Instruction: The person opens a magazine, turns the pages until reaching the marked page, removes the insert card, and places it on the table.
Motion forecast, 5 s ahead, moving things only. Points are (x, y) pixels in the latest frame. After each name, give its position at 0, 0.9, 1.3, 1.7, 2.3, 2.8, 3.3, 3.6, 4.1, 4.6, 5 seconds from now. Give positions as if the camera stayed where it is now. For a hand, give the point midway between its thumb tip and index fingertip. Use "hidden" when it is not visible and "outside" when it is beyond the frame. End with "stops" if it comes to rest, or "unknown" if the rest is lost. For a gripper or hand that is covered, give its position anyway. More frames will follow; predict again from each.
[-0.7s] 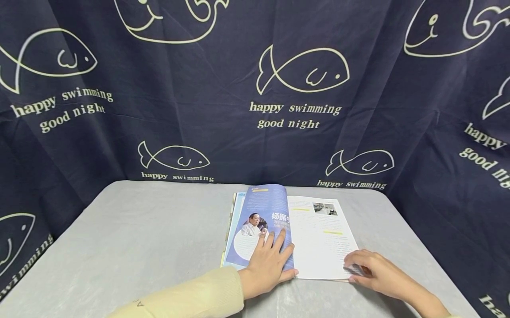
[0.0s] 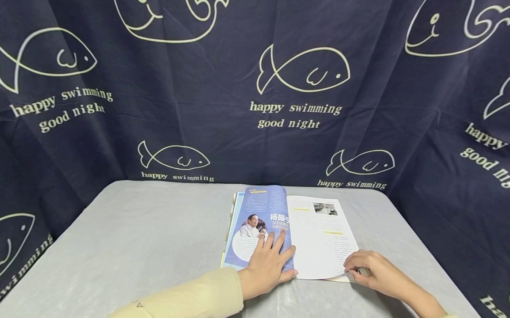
right hand: (354, 275) (353, 276) (353, 272) (355, 262) (355, 251) (358, 245) (355, 239) (357, 233) (356, 238) (351, 243) (349, 243)

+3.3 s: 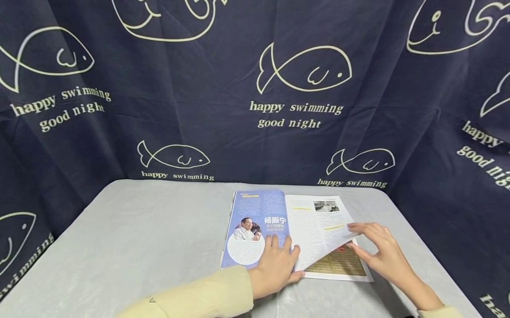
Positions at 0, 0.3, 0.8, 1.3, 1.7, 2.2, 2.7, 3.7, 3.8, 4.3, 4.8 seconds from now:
left hand: (305, 263) (306, 261) (306, 257) (308, 253) (307, 252) (310, 257) (307, 258) (300, 260) (299, 260) stops
right hand: (354, 238) (356, 232) (356, 237) (350, 242) (349, 242) (346, 239) (342, 233) (339, 223) (339, 222) (335, 221) (333, 222)

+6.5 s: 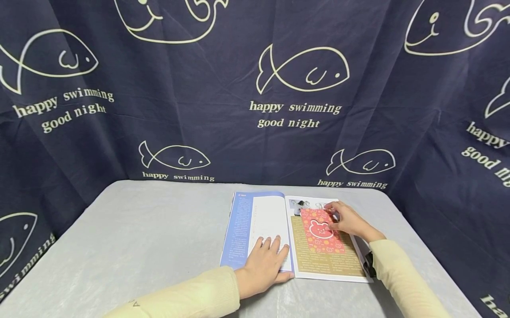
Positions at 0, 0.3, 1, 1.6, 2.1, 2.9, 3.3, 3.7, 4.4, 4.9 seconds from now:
red bear card: (321, 231) (321, 230) (323, 230) (324, 229) (325, 228) (333, 224) (342, 225) (353, 226) (373, 230) (383, 234)
right hand: (331, 219) (331, 219) (334, 218) (336, 216) (339, 214) (346, 209) (354, 210) (366, 212) (384, 217) (392, 219)

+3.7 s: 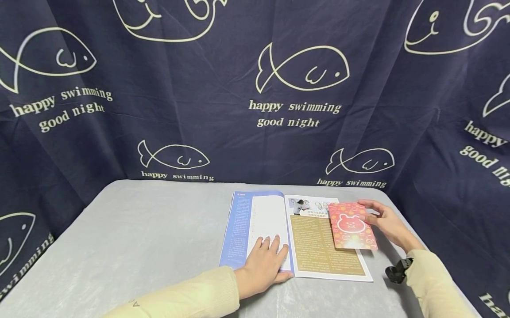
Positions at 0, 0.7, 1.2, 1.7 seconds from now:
red bear card: (352, 225) (372, 229) (382, 233) (382, 237)
right hand: (365, 211) (383, 215) (390, 218) (390, 221)

